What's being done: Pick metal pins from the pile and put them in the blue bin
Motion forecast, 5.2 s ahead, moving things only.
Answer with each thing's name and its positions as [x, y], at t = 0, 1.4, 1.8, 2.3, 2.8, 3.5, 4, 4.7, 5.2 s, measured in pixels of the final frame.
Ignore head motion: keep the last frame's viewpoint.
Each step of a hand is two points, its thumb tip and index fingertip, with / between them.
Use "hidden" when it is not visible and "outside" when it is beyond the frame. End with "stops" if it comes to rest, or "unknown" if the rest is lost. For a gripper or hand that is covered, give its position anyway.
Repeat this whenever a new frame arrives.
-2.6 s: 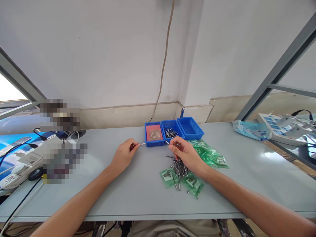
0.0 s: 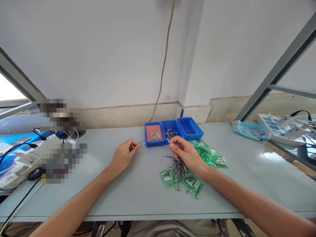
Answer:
small metal pin with wire loop: [142, 144] [142, 144] [142, 144] [142, 144] [142, 144] [142, 145] [148, 151] [154, 162] [156, 164]
slim silver metal pin: [169, 141] [165, 146] [167, 142] [165, 145] [165, 145] [174, 139] [171, 139] [158, 160] [159, 161]
left hand: [140, 145]/[136, 149] [139, 145]/[137, 148] [139, 144]/[137, 147] [139, 144]/[138, 147] [139, 144]/[138, 147] [139, 145]/[138, 147] [145, 151]/[143, 153] [152, 160]/[150, 163] [153, 163]/[151, 165]
right hand: [170, 143]/[172, 147] [168, 147]/[170, 148] [171, 141]/[175, 151] [169, 144]/[174, 152] [170, 143]/[173, 153] [174, 138]/[175, 146] [173, 140]/[171, 141] [163, 162]/[160, 162] [163, 161]/[160, 163]

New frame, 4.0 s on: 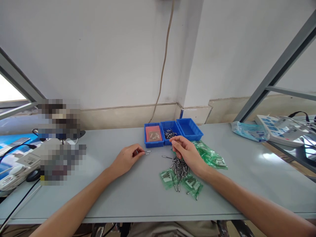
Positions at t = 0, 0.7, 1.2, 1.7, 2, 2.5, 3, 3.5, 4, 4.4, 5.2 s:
small metal pin with wire loop: [147, 152] [153, 163] [155, 165] [155, 165] [154, 164] [151, 161] [151, 157] [142, 146] [148, 151] [150, 154] [152, 158]
slim silver metal pin: [170, 140] [157, 161] [158, 162] [159, 162] [159, 160] [159, 161] [157, 161] [157, 161] [158, 159] stops
left hand: [144, 152]/[143, 154] [151, 161]/[149, 164] [153, 164]/[151, 166] [153, 164]/[151, 165] [151, 162]/[149, 164] [149, 156]/[148, 160] [147, 154]/[149, 156] [140, 146]/[142, 148] [145, 151]/[149, 153] [147, 154]/[152, 155] [151, 161]/[153, 161]
right hand: [172, 140]/[170, 142] [163, 162]/[160, 163] [162, 162]/[160, 164] [164, 162]/[161, 164] [166, 159]/[164, 163] [166, 159]/[166, 163] [166, 159]/[165, 163] [166, 159]/[165, 163] [166, 158]/[165, 161] stops

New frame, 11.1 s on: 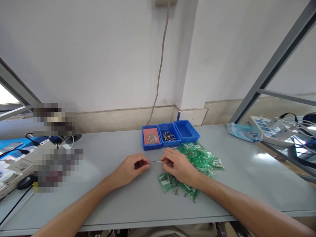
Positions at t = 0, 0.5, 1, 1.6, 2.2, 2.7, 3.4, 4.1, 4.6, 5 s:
slim silver metal pin: [157, 161] [158, 160] [157, 160] [157, 159] [158, 158] [156, 163] [156, 168] [157, 166] stops
right hand: [165, 162]/[164, 165] [168, 163]/[168, 164] [167, 162]/[167, 163] [166, 161]/[166, 163] [166, 160]/[165, 163] [164, 165]/[162, 167] [163, 169]/[161, 172] stops

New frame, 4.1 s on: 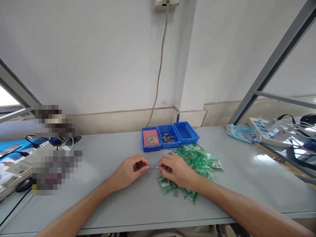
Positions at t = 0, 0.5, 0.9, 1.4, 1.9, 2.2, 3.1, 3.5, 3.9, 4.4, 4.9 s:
slim silver metal pin: [157, 167] [156, 166] [155, 167] [155, 169] [156, 166] [156, 164] [162, 154] [163, 156] [167, 150] [165, 148] [167, 143]
left hand: [149, 166]/[148, 169] [148, 164]/[147, 166] [147, 164]/[146, 167] [149, 167]/[145, 170] [149, 165]/[149, 168] [149, 167]/[149, 170] [143, 157]/[144, 159] [141, 153]/[141, 157] stops
right hand: [164, 168]/[162, 171] [164, 167]/[163, 170] [164, 168]/[163, 172] [163, 170]/[162, 173] [163, 166]/[162, 170] [160, 165]/[159, 167] [166, 157]/[169, 160] [166, 154]/[168, 157] [168, 149]/[166, 149] [167, 149]/[164, 143] [169, 146]/[168, 148]

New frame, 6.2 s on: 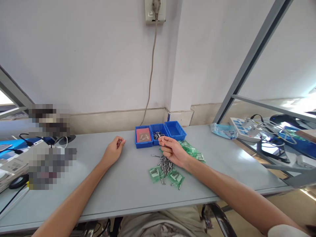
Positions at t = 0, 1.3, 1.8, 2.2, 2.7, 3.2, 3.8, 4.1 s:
right hand: [160, 141]/[161, 141] [163, 137]/[164, 139] [163, 136]/[164, 138] [163, 138]/[164, 139] [162, 136]/[163, 141] [164, 135]/[165, 139] [162, 136]/[164, 141] [161, 141]/[162, 142]

